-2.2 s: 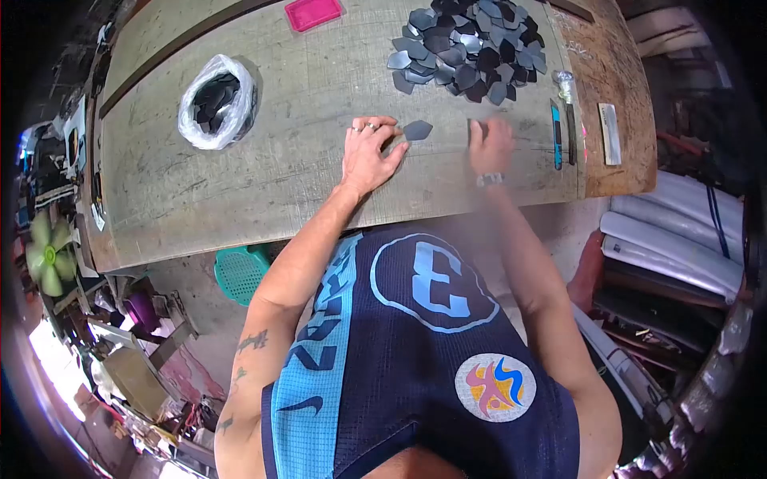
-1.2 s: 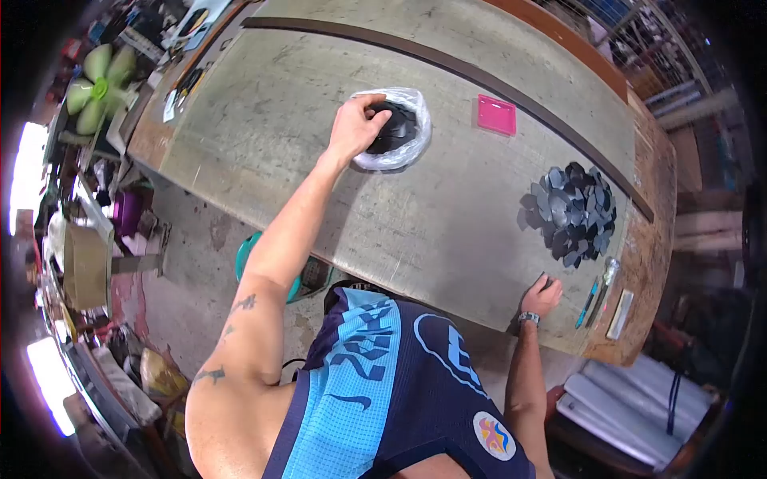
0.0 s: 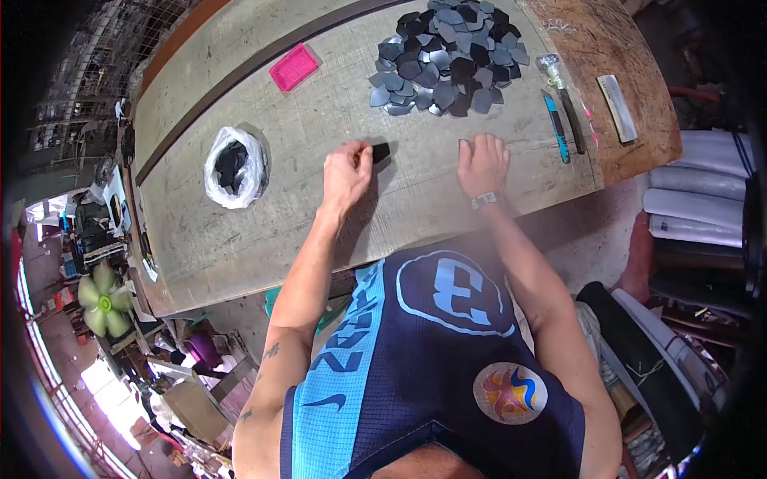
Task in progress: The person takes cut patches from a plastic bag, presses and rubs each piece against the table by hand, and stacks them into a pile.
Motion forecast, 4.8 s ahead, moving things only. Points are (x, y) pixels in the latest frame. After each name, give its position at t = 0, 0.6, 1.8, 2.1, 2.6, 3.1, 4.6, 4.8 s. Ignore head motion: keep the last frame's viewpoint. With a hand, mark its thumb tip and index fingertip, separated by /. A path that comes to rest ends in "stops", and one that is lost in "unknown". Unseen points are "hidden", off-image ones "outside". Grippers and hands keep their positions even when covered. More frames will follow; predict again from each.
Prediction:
dark grey leaf-shaped patch: (379, 152) (405, 156) (407, 158) (406, 158) (406, 158) (410, 143) (395, 162) (395, 162)
left hand: (373, 150)/(368, 147) (402, 170)/(392, 155) unknown
right hand: (463, 144)/(472, 144) (440, 148)/(449, 148) (406, 149)/(417, 150) (407, 156)/(417, 157) (409, 157)/(419, 158) (420, 159)/(430, 160) (404, 155)/(414, 152) (406, 146)/(418, 143)

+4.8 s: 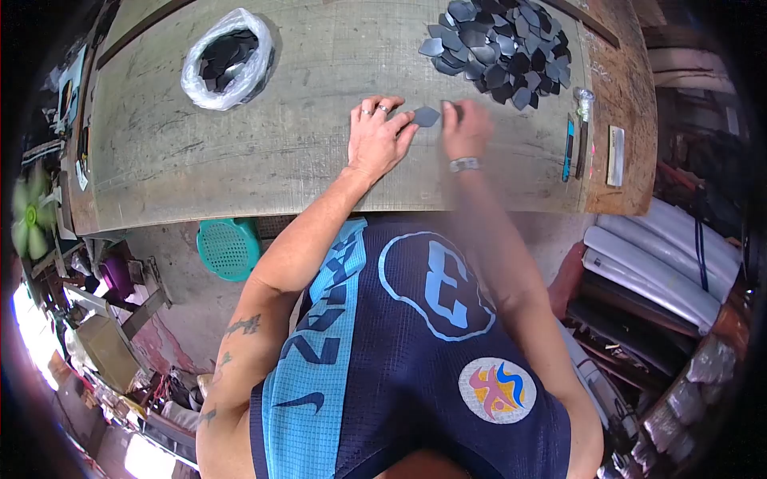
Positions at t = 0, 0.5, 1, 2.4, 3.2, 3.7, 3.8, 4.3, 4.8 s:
left hand: (414, 130)/(412, 117) (413, 127)/(410, 115) (413, 132)/(410, 120) (412, 130)/(411, 117) (399, 128)/(410, 115) (408, 128)/(412, 115) (411, 129)/(411, 115) (425, 147)/(426, 136) (214, 51)/(208, 38)
right hand: (440, 106)/(451, 109) (433, 95)/(443, 98) (431, 108)/(440, 113) (428, 103)/(436, 106) (427, 115)/(434, 117) (436, 108)/(443, 110) (451, 110)/(459, 113) (485, 140)/(493, 145) (488, 140)/(499, 147)

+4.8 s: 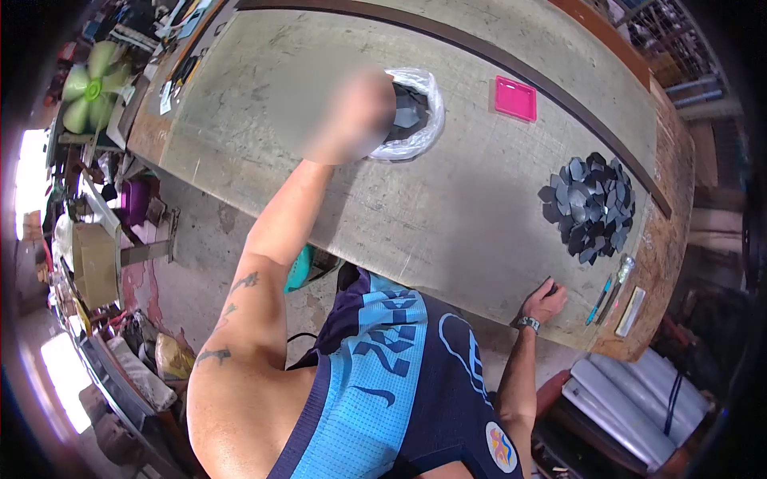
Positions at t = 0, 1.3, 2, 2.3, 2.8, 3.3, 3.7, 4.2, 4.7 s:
dark grey leaf-shaped patch: hidden (528, 223) (528, 264) stops
left hand: (394, 98)/(391, 80) (527, 220)/(523, 217) (519, 269)/(524, 258) (518, 266)/(520, 259) (520, 265)/(519, 259) (519, 267)/(519, 262) (520, 264)/(520, 259) (520, 268)/(522, 262) (513, 269)/(523, 261)
right hand: (550, 279)/(553, 286) (549, 283)/(548, 286) (539, 263)/(541, 267) (541, 256)/(543, 262) (530, 261)/(533, 266) (531, 259)/(533, 266) (531, 261)/(535, 266) (530, 266)/(536, 265) (525, 265)/(550, 240)

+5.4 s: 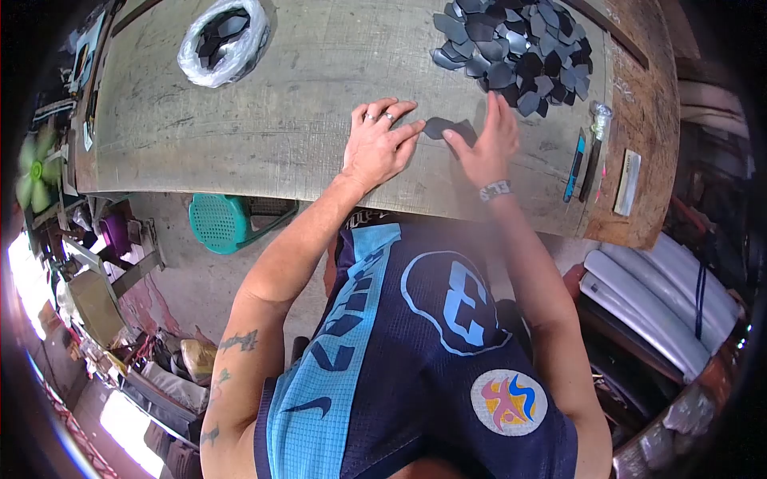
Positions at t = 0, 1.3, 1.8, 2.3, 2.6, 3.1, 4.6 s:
dark grey leaf-shaped patch: (436, 128) hidden hidden (494, 153) (418, 89) (384, 82) (389, 97)
dark sandpaper square: (463, 134) (461, 163) (508, 155) (515, 156) (487, 138) (423, 134) (403, 89)
left hand: (413, 137)/(421, 125) (416, 145)/(422, 117) (465, 171)/(492, 138) (494, 175)/(502, 152) (410, 88)/(409, 82) (374, 91)/(372, 57) (378, 111)/(379, 94)
right hand: (445, 131)/(490, 92) (451, 165)/(477, 147) (509, 157)/(511, 159) (513, 152)/(515, 154) (484, 138)/(493, 135) (421, 129)/(429, 131) (400, 86)/(414, 98)

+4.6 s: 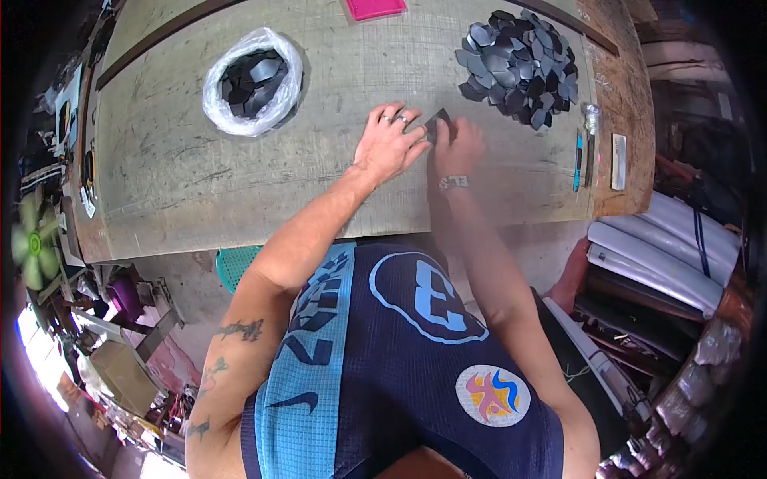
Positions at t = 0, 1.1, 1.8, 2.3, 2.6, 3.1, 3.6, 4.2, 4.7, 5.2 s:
shiny grey leaf-shaped patch: hidden hidden hidden hidden hidden hidden (479, 93) (473, 106) (408, 129) (408, 132)
dark sandpaper square: (441, 123) (496, 169) (499, 168) (498, 169) (496, 170) (498, 168) (518, 170) (521, 168) (521, 170) (455, 151)
left hand: (426, 146)/(424, 131) (432, 139)/(435, 118) (258, 93)/(250, 79) (280, 65)/(281, 52) (258, 134)/(248, 122) (298, 145)/(287, 136) (484, 102)/(475, 81) (473, 121)/(468, 95) (413, 149)/(396, 122) (414, 147)/(398, 120)
right hand: (440, 121)/(451, 130) (497, 165)/(512, 168) (500, 165)/(512, 169) (499, 165)/(512, 170) (499, 165)/(512, 168) (485, 165)/(498, 157) (513, 168)/(522, 159) (509, 169)/(531, 155) (523, 169)/(523, 165) (473, 134)/(444, 138)

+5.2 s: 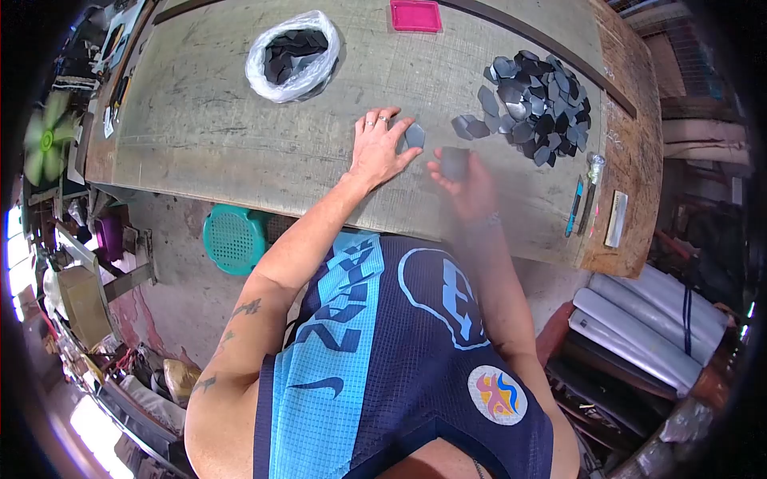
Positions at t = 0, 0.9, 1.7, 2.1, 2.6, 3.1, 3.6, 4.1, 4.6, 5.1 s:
shiny grey leaf-shaped patch: (415, 137) (412, 142) hidden hidden hidden hidden (428, 161) (428, 161) (425, 146) (420, 153)
dark sandpaper square: (454, 164) hidden hidden (415, 144) (416, 145) (418, 146) (420, 147) (426, 140) (496, 180) (429, 150)
left hand: (417, 152)/(408, 122) (405, 155)/(397, 137) (388, 150)/(391, 138) (387, 149)/(391, 135) (387, 149)/(393, 136) (385, 151)/(392, 137) (383, 149)/(392, 133) (389, 148)/(396, 135) (427, 157)/(428, 134) (410, 172)/(415, 152)
right hand: (474, 151)/(447, 149) (420, 168)/(418, 140) (408, 171)/(410, 140) (415, 177)/(412, 148) (414, 179)/(414, 148) (405, 163)/(414, 132) (428, 164)/(432, 137) (430, 147)/(432, 132) (517, 179)/(492, 169) (418, 167)/(426, 143)

